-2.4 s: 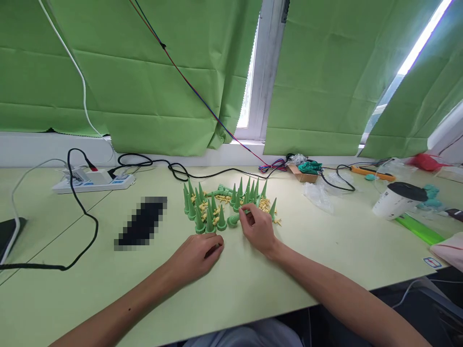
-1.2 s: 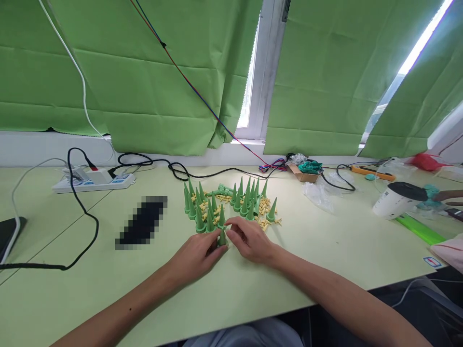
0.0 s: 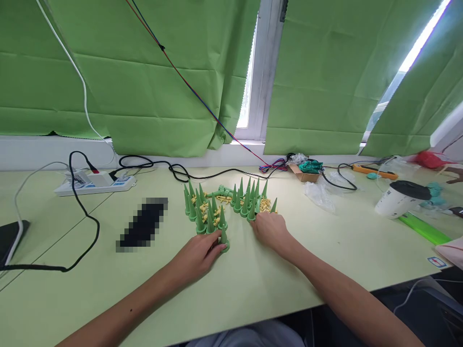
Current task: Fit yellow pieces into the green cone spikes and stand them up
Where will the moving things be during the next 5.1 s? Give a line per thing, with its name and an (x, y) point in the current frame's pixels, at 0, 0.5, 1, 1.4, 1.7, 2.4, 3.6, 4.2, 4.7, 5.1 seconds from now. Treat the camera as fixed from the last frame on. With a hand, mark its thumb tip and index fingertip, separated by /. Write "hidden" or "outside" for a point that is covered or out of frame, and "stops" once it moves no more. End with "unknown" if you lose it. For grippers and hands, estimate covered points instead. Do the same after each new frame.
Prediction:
right hand: (254, 222)/(260, 230) (255, 226)/(260, 235) (236, 231)/(244, 235) (234, 233)/(240, 228) (236, 232)/(239, 223) (240, 230)/(241, 230) (233, 229)/(236, 231) (233, 228)/(235, 230) stops

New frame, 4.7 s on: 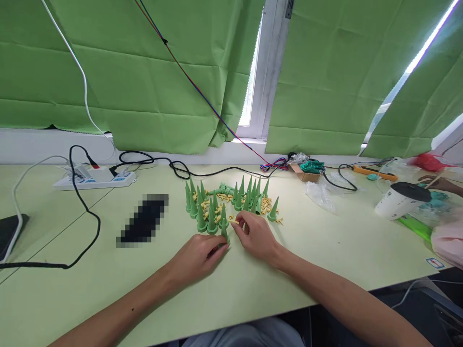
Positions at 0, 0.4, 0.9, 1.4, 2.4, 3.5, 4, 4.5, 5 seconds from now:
small yellow plastic piece: (234, 223) (234, 223) (231, 225) (227, 231) (235, 220) (229, 227) stops
left hand: (227, 246)/(228, 252) (224, 242)/(226, 245) (223, 234)/(222, 241) (219, 234)/(220, 243) (225, 234)/(225, 223) (222, 228)/(215, 238) (222, 228)/(216, 236) stops
right hand: (234, 223)/(237, 227) (235, 223)/(237, 227) (232, 229)/(235, 231) (228, 235)/(229, 235) (239, 222)/(237, 228) (233, 226)/(234, 232) stops

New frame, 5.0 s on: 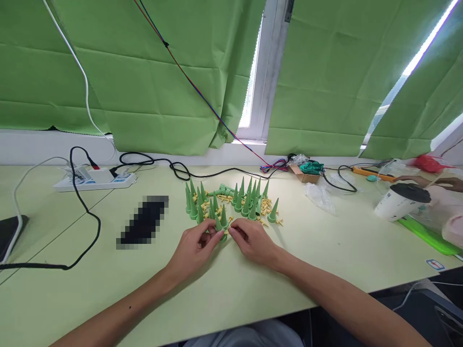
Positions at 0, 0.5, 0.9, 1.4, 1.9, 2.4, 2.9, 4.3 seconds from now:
green cone spike: (221, 230) (222, 231) (222, 231) (223, 232) (225, 225) (224, 236) (225, 241) (225, 237)
left hand: (224, 232)/(218, 235) (224, 236)/(220, 236) (223, 235)/(220, 236) (224, 237)/(223, 233) (219, 227)/(217, 226) (226, 227)/(224, 228) (224, 226)/(220, 233) (220, 244)/(229, 234)
right hand: (231, 230)/(232, 237) (230, 230)/(239, 239) (230, 229)/(240, 240) (231, 228)/(241, 240) (236, 220)/(243, 233) (233, 226)/(236, 236) (232, 226)/(238, 237) (233, 227)/(241, 241)

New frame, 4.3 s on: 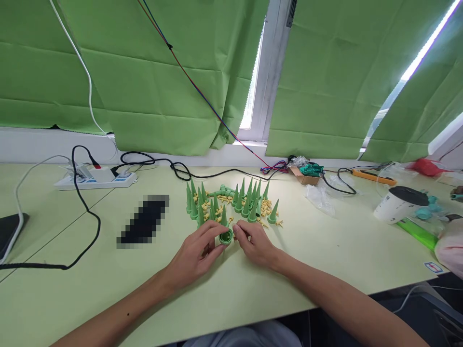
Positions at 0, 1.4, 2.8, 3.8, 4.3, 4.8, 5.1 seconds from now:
green cone spike: (226, 237) (228, 235) (225, 235) (227, 247) (230, 240) (231, 239) (230, 243)
left hand: (221, 244)/(230, 234) (223, 226)/(225, 254) (230, 244)/(226, 246) (218, 247)/(231, 244) (222, 241)/(221, 237) (222, 229)/(220, 242) (228, 234)/(228, 246)

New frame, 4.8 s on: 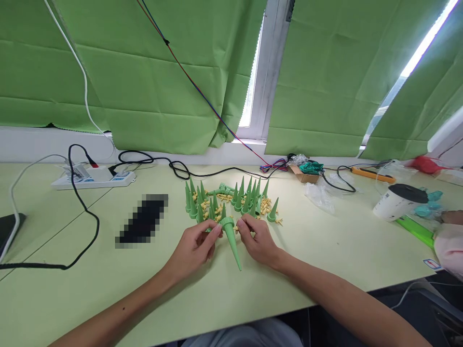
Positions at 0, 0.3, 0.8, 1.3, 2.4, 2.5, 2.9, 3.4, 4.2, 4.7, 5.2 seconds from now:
left hand: (222, 228)/(219, 241) (228, 232)/(228, 245) (231, 238)/(224, 239) (228, 244)/(227, 233) (225, 243)/(221, 239) (225, 242)/(221, 240) (230, 240)/(227, 245) (226, 230)/(225, 250) (229, 239)/(223, 245) (228, 244)/(226, 244) (227, 245)/(232, 237)
right hand: (239, 221)/(246, 234) (236, 225)/(242, 237) (235, 228)/(241, 239) (234, 229)/(241, 241) (238, 227)/(245, 239) (238, 227)/(245, 239) (238, 228)/(243, 240) (237, 229)/(240, 241) (234, 232)/(244, 242) stops

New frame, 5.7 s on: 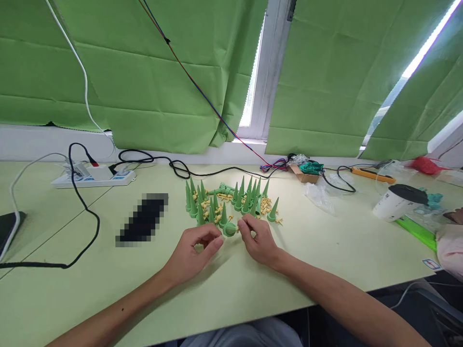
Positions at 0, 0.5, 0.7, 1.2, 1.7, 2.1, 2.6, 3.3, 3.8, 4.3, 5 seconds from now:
green cone spike: (229, 229) (230, 236) (229, 239) (228, 244) (226, 238) (227, 237) (230, 236) (225, 239) (224, 240) (224, 243) (224, 245)
small yellow plastic piece: (237, 228) (235, 232) (233, 233) (232, 234) hidden hidden hidden (232, 235) (231, 238) stops
left hand: (225, 238)/(219, 247) (229, 228)/(231, 256) (228, 229)/(229, 256) (231, 238)/(226, 239) (227, 245)/(229, 238) (227, 243)/(227, 232) (228, 230)/(223, 250) (226, 232)/(221, 247) (227, 238)/(230, 243) (230, 243)/(233, 243) (225, 251)/(228, 252)
right hand: (240, 222)/(246, 235) (237, 226)/(242, 239) (236, 228)/(238, 239) (234, 229)/(242, 241) (234, 230)/(244, 241) (236, 228)/(245, 240) (240, 226)/(243, 238) (235, 232)/(237, 241) (233, 234)/(241, 246) stops

